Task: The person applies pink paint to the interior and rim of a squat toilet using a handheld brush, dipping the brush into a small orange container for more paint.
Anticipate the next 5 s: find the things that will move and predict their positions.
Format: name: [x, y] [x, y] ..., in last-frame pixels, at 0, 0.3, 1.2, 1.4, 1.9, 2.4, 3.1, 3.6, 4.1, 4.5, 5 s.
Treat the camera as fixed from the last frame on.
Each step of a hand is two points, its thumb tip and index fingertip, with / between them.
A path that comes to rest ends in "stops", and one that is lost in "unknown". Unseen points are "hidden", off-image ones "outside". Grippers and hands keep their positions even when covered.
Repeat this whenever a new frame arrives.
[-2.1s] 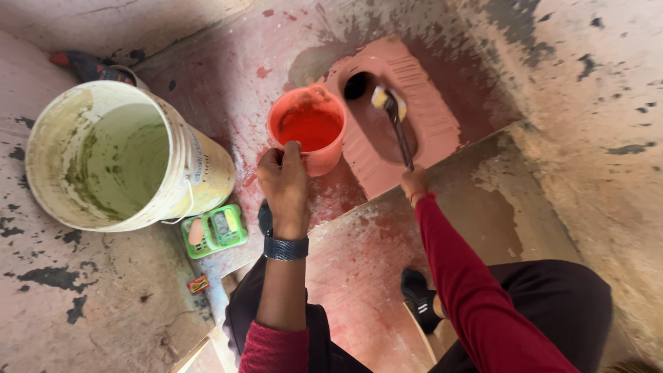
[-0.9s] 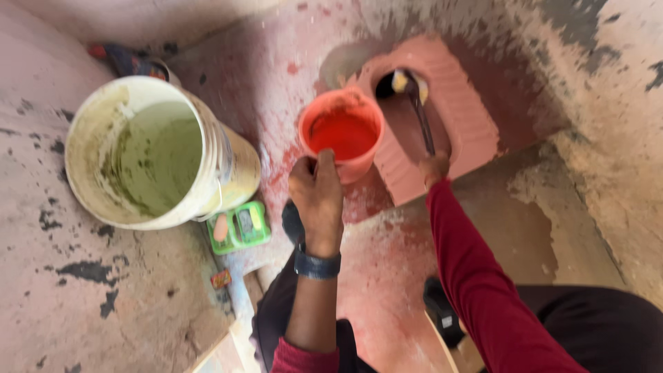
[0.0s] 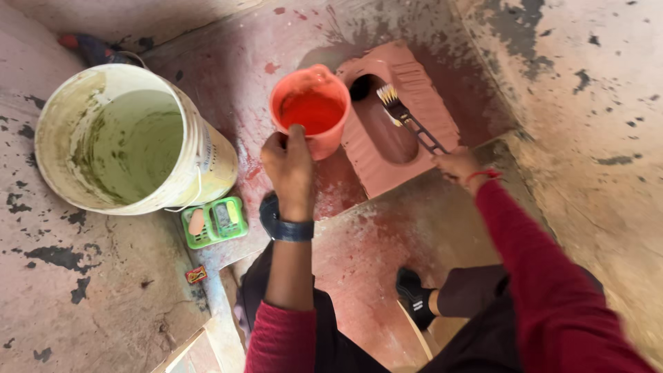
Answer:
orange plastic mug: [310, 110] [317, 125] [325, 132] [327, 137] [314, 168] [312, 185] stops
dark-handled toilet brush: [414, 125] [414, 178] [393, 181] [392, 199] [400, 193] [392, 188] [372, 195] [368, 172] [370, 168] [380, 186] [374, 175]
left hand: [296, 127]/[305, 141] [301, 135]/[305, 147] [309, 146]/[307, 157] [311, 150]/[306, 160] [309, 186]/[307, 189] [306, 192]/[296, 193] [371, 198]/[359, 215] [359, 207]/[354, 201] [377, 224]/[350, 193] [369, 223]/[359, 205] [364, 200]/[357, 190]
right hand: [434, 157]/[442, 167] [439, 225]/[449, 229] [426, 234]/[428, 202] [424, 250]/[425, 220] [427, 237]/[425, 214] [402, 235]/[404, 215] [387, 244]/[377, 220] [422, 223]/[417, 202] [363, 261]/[364, 240] [414, 210]/[413, 201] [446, 191]/[449, 187]

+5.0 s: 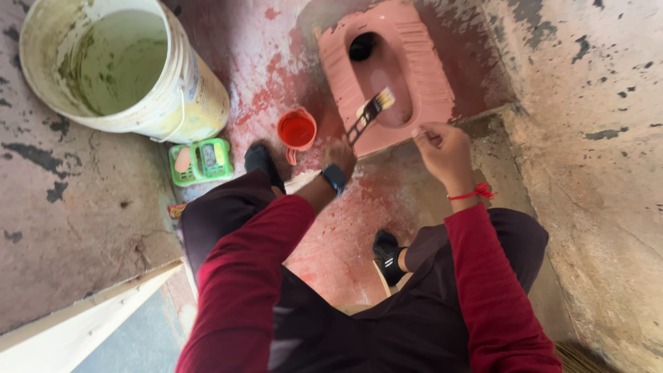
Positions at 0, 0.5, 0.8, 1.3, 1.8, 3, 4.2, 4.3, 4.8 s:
dark-handled toilet brush: [358, 127] [364, 139] [343, 108] [365, 123] [363, 150] [361, 146] [357, 151] [359, 146] [349, 166]
left hand: [345, 151]/[340, 141] [354, 169]/[351, 166] [340, 149]/[335, 144] [357, 156]/[354, 155] [349, 172]/[346, 175] [368, 173]/[365, 169] [329, 111]/[329, 108] [328, 111]/[328, 109] [324, 106]/[324, 104]
right hand: [416, 131]/[420, 130] [423, 136]/[425, 135] [422, 139]/[425, 139] [388, 163]/[389, 159] [374, 177]/[376, 168] [357, 184]/[363, 176] [355, 190]/[357, 170] [351, 185]/[357, 166] [344, 203]/[349, 185]

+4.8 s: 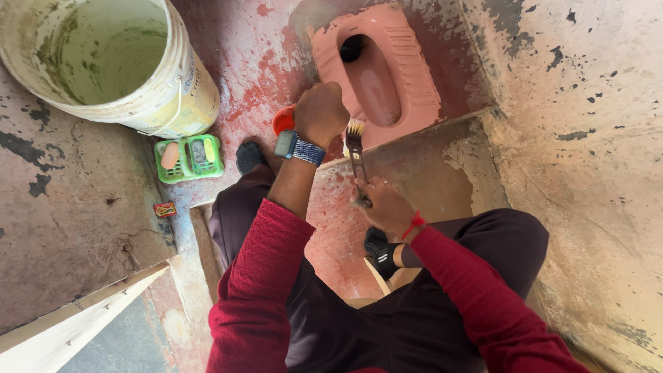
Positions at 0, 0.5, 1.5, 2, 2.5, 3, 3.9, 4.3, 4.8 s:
dark-handled toilet brush: [356, 162] [360, 157] [369, 145] [366, 144] [360, 158] [363, 150] [366, 144] [361, 141] [360, 138]
left hand: [335, 102]/[335, 100] [334, 103]/[335, 101] [339, 102]/[340, 102] [341, 104]/[341, 103] [342, 103]/[342, 101] [343, 104]/[342, 102] [344, 104]/[343, 102] [350, 106]/[344, 102] [352, 107]/[347, 104]
right hand: [352, 199]/[355, 181] [356, 193]/[360, 181] [369, 181]/[369, 159] [367, 189]/[365, 166] [362, 194]/[355, 177] [367, 190]/[359, 170] [364, 184]/[365, 182] [367, 181]/[358, 169] [361, 173]/[356, 166]

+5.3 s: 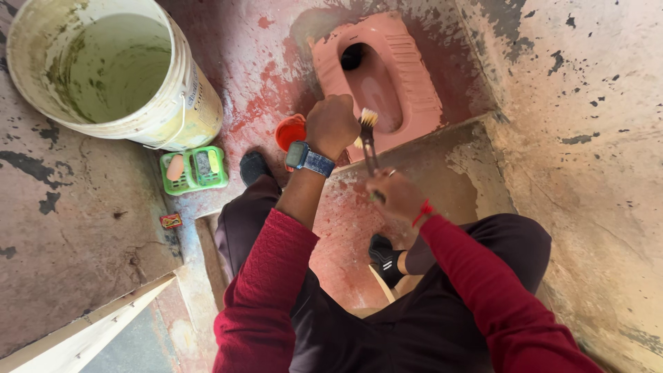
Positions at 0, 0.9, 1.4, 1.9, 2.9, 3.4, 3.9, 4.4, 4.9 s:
dark-handled toilet brush: [370, 152] [385, 153] [370, 171] [359, 156] [369, 156] [373, 151] [373, 152] [378, 156] [373, 159]
right hand: [374, 194]/[369, 189] [376, 197]/[376, 192] [360, 215]/[368, 209] [360, 201]/[356, 198] [354, 200]/[362, 200] [361, 195]/[361, 189] [360, 200]/[362, 195] [361, 199]/[367, 199] [361, 206]/[370, 205]

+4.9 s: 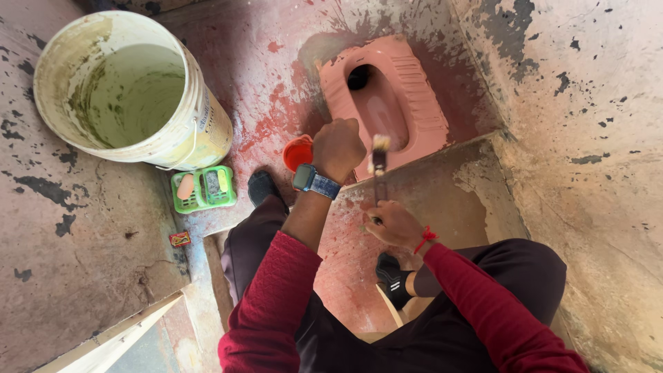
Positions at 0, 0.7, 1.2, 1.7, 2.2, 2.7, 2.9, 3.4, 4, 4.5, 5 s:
dark-handled toilet brush: [379, 178] [388, 177] [388, 165] [387, 164] [401, 173] [420, 155] [423, 160] [451, 143] [429, 140] [419, 182] [395, 168]
right hand: [368, 225]/[376, 223] [388, 218]/[388, 200] [387, 203]/[388, 189] [386, 204]/[388, 204] [395, 216]/[394, 216] [422, 193]/[421, 193] [421, 196]/[421, 197] [434, 180]/[433, 180] [422, 180]/[420, 179] [428, 196]/[431, 198] [392, 212]/[391, 192]

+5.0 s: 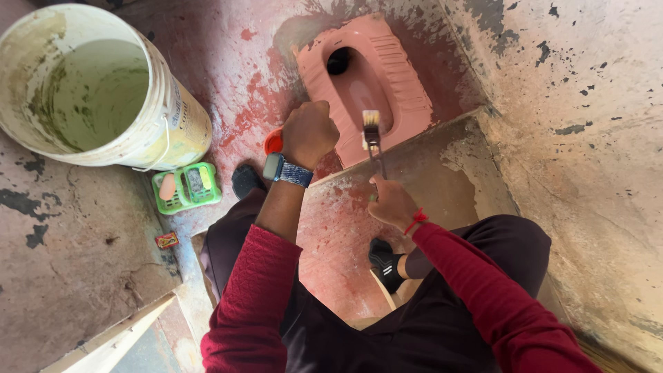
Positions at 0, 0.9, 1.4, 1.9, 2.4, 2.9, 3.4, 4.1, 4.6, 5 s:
dark-handled toilet brush: [375, 153] [351, 160] [360, 149] [368, 143] [372, 146] [357, 153] [352, 139] [328, 68] [337, 78] [338, 74]
left hand: [326, 120]/[324, 121] [326, 123]/[326, 123] [328, 125]/[326, 125] [328, 125]/[326, 126] [327, 124]/[324, 124] [329, 123]/[327, 124] [304, 102]/[301, 103] [291, 88]/[289, 88] stops
right hand: [374, 198]/[372, 178] [366, 202]/[361, 181] [377, 194]/[372, 176] [381, 185]/[378, 167] [382, 184]/[380, 169] [375, 195]/[370, 176] [372, 187]/[365, 165] [335, 104]/[336, 90] [347, 106]/[345, 95] [347, 94]/[343, 85]

